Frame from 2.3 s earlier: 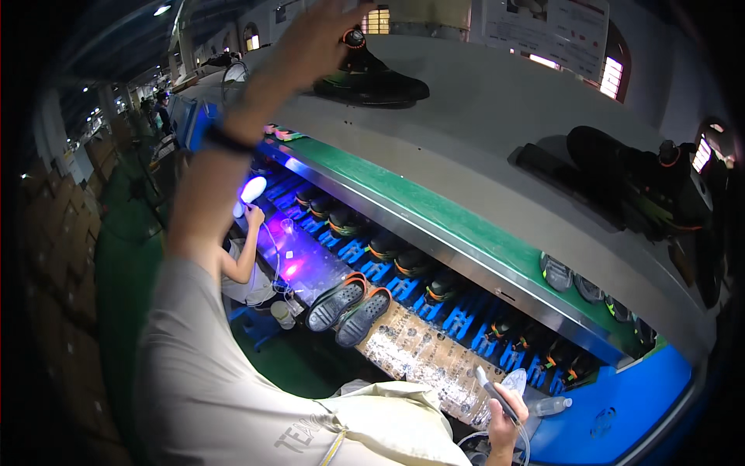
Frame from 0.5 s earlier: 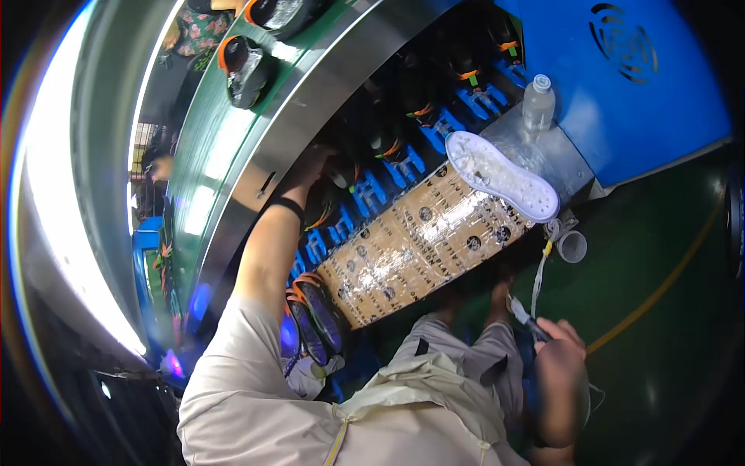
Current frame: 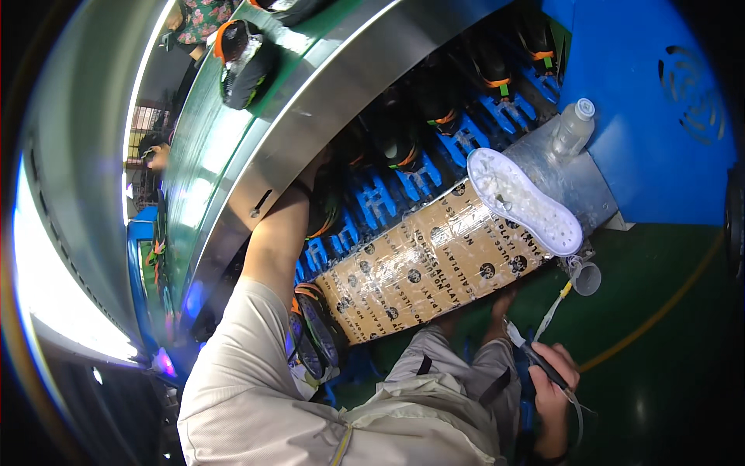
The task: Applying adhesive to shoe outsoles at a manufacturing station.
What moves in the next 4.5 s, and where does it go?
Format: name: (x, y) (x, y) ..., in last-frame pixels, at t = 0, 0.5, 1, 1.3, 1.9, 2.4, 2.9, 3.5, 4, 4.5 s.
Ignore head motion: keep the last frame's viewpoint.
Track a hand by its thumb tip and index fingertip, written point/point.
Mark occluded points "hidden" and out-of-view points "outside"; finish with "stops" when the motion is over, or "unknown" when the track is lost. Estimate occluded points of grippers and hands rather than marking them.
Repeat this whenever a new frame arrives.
glue brush with feed tube: (537, 360) (498, 352) (520, 365) (516, 354) (517, 350) (499, 327) (439, 340) (460, 342) (561, 364) (571, 372)
black outsole with orange heel: (303, 341) (303, 341) (303, 341) (303, 341) (303, 341) (303, 341) (313, 327) (255, 336) (202, 154) (202, 130)
left hand: (322, 134)/(327, 142) (311, 211)/(301, 210) (375, 142)/(352, 129) (339, 143)/(339, 139) (351, 137)/(348, 129) (358, 330)/(356, 321) (327, 353)/(331, 357) (250, 386)/(254, 353) (156, 207)/(170, 193) (246, 129)/(229, 122)
right hand: (529, 367)/(538, 346) (494, 362)/(499, 336) (508, 373)/(516, 354) (508, 362)/(514, 345) (507, 359)/(513, 339) (498, 343)/(505, 311) (444, 356)/(438, 325) (462, 360)/(456, 326) (548, 376)/(558, 341) (560, 380)/(573, 350)

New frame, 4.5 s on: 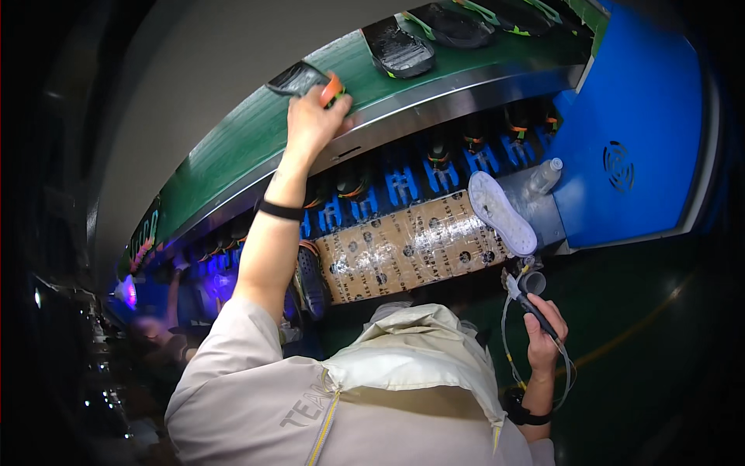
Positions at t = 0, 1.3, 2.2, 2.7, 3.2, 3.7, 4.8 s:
glue brush with feed tube: (532, 310) (472, 292) (386, 261) (421, 245) (349, 229) (320, 230) (299, 253)
black outsole with orange heel: (305, 83) hidden hidden hidden hidden hidden (376, 31)
black outsole with orange heel: hidden hidden (172, 244) (202, 249) (311, 250) (322, 235) (310, 251)
left hand: (345, 99)/(323, 87) (208, 192)/(204, 181) (157, 225)/(156, 224) (201, 251)/(205, 246) (274, 251)/(310, 223) (286, 233)/(312, 207) (270, 251)/(298, 219)
right hand: (525, 314)/(533, 296) (467, 295)/(470, 278) (378, 267)/(389, 250) (419, 248)/(418, 237) (351, 231)/(347, 220) (320, 238)/(313, 225) (308, 263)/(295, 252)

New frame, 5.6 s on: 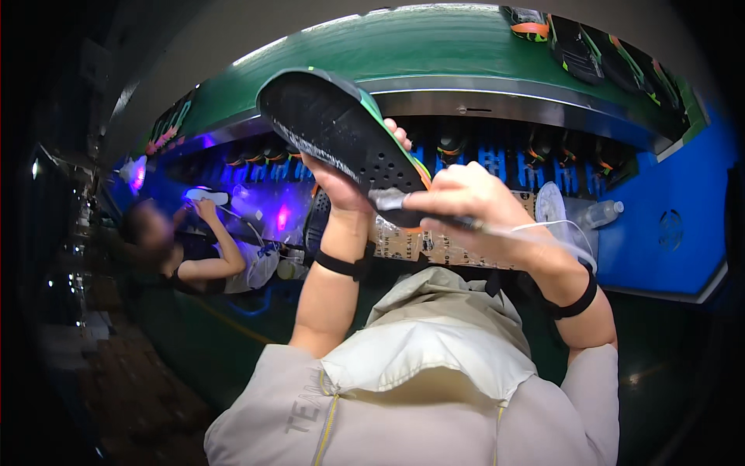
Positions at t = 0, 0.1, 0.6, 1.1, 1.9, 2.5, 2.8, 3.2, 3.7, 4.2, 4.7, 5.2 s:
glue brush with feed tube: (419, 207) (435, 235) (433, 219) (422, 224) (446, 210) (419, 227) (421, 147) (407, 147) (382, 197) (390, 237) (403, 259) (416, 240)
black outsole with orange heel: (343, 142) (341, 141) (439, 125) (432, 142) (404, 232) (392, 182) (405, 189) (397, 187) (374, 170) (346, 159) (330, 139) (394, 127)
left hand: (293, 149)/(384, 121) (286, 143)/(380, 110) (400, 82)/(439, 98) (416, 100)/(430, 138) (391, 233)/(418, 228) (373, 195)/(411, 182) (375, 197)/(411, 179) (365, 197)/(401, 175) (344, 190)/(387, 166) (317, 180)/(383, 147) (293, 168)/(375, 136) (337, 132)/(397, 130)
right hand: (433, 236)/(416, 214) (435, 244)/(413, 223) (432, 229)/(409, 213) (438, 228)/(410, 218) (445, 209)/(444, 205) (418, 232)/(412, 221) (409, 160)/(408, 143) (392, 168)/(387, 147) (386, 205)/(375, 187) (392, 245)/(379, 231) (412, 266)/(388, 254) (419, 249)/(395, 234)

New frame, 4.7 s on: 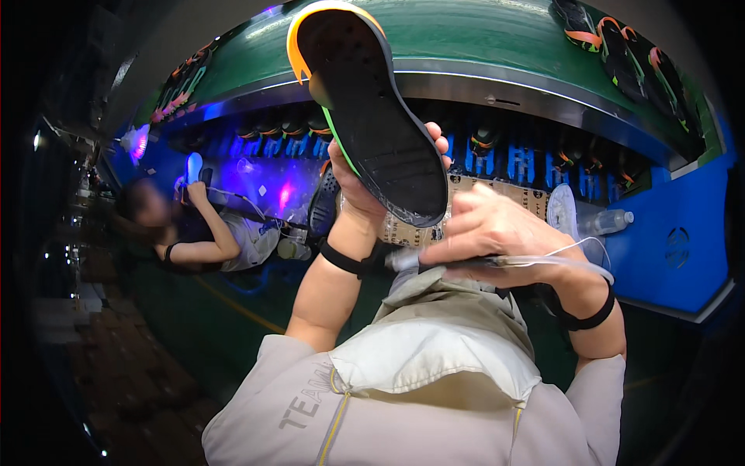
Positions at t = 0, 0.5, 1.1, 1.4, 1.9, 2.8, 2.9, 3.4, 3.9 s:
glue brush with feed tube: (445, 260) (460, 239) (466, 210) (527, 175) (601, 221) (557, 220) (535, 210) (511, 183) (559, 199)
black outsole with orange heel: (370, 114) (437, 111) (455, 157) (452, 201) (565, 31) stops
left hand: (322, 144)/(420, 117) (379, 108)/(442, 114) (418, 137)/(453, 148) (413, 184)/(453, 190) (504, 89)/(529, 108) (191, 123)/(190, 121) (203, 113)/(202, 114) (200, 110)/(197, 111) (234, 105)/(229, 102)
right hand: (452, 267)/(430, 253) (460, 249)/(438, 231) (464, 227)/(453, 207) (528, 189)/(525, 166) (603, 235)/(601, 212) (540, 211)/(541, 197) (529, 215)/(533, 203) (503, 187)/(511, 173) (553, 202)/(554, 190)

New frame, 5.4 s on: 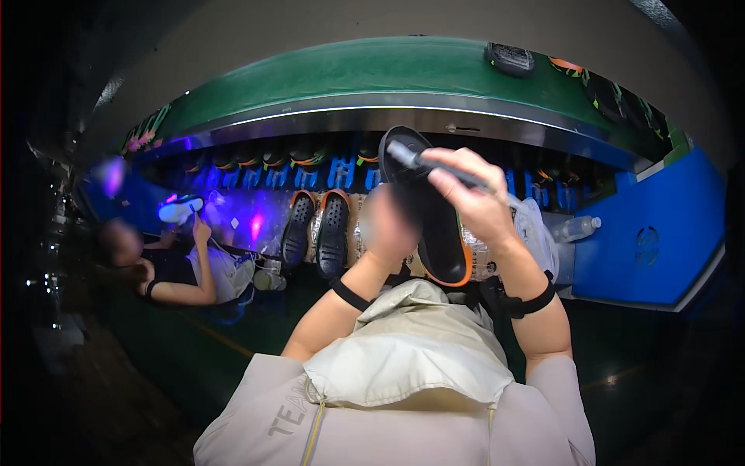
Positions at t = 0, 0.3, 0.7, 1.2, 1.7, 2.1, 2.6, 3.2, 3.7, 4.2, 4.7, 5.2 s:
glue brush with feed tube: (440, 169) (421, 213) (418, 236) (427, 260) (439, 253) (422, 240) (475, 220) (432, 180) (443, 176) (405, 198) (405, 207) (397, 235)
black outsole with orange heel: (426, 207) (397, 204) (351, 191) (328, 167) (425, 148) (440, 165) (370, 240) (414, 221) (410, 202) (402, 198) (375, 181) (338, 169)
left hand: (376, 181)/(415, 162) (351, 179)/(393, 162) (303, 185)/(375, 153) (259, 168)/(351, 116) (391, 98)/(427, 105) (442, 116)/(453, 145) (330, 223)/(370, 227) (385, 226)/(424, 217) (378, 210)/(420, 196) (364, 207)/(407, 188) (347, 200)/(388, 182) (312, 195)/(382, 166)
right hand: (433, 180)/(428, 159) (420, 222)/(411, 203) (407, 264)/(398, 249) (423, 271)/(405, 251) (433, 260)/(411, 247) (435, 253)/(409, 239) (468, 226)/(464, 218) (419, 183)/(421, 174) (432, 185)/(433, 169) (404, 206)/(394, 186) (399, 227)/(391, 209) (400, 272)/(377, 258)

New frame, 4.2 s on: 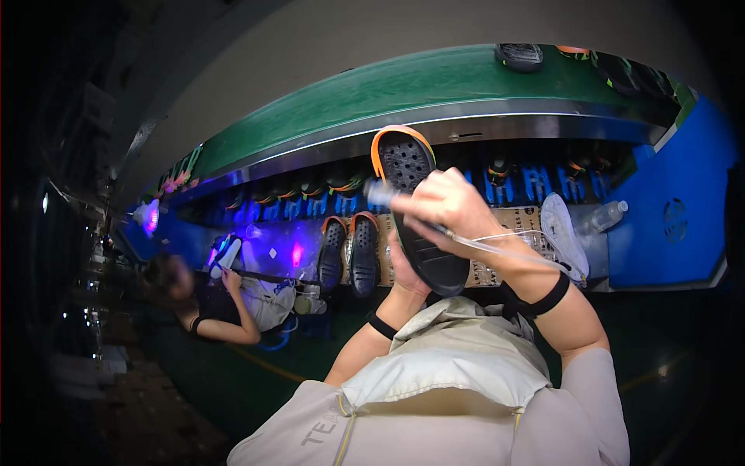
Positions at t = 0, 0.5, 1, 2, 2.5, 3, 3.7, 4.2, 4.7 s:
glue brush with feed tube: (413, 211) (414, 220) (409, 247) (449, 276) (446, 249) (554, 200) (553, 226) (502, 233) (483, 203)
black outsole with orange heel: (419, 212) (390, 200) (350, 194) (435, 177) (440, 197) (433, 163) (445, 76) hidden hidden
left hand: (384, 226)/(422, 202) (368, 221)/(403, 200) (331, 220)/(391, 185) (377, 168)/(414, 167) (397, 187)/(432, 189) (380, 156)/(436, 152) (325, 146)/(334, 142) (214, 162)/(207, 163) (216, 164)/(206, 159)
right hand: (415, 219)/(401, 201) (412, 239)/(400, 223) (418, 282)/(392, 270) (454, 290)/(427, 281) (452, 271)/(437, 257) (554, 220)/(551, 192) (558, 237)/(553, 221) (499, 238)/(503, 223) (489, 210)/(490, 196)

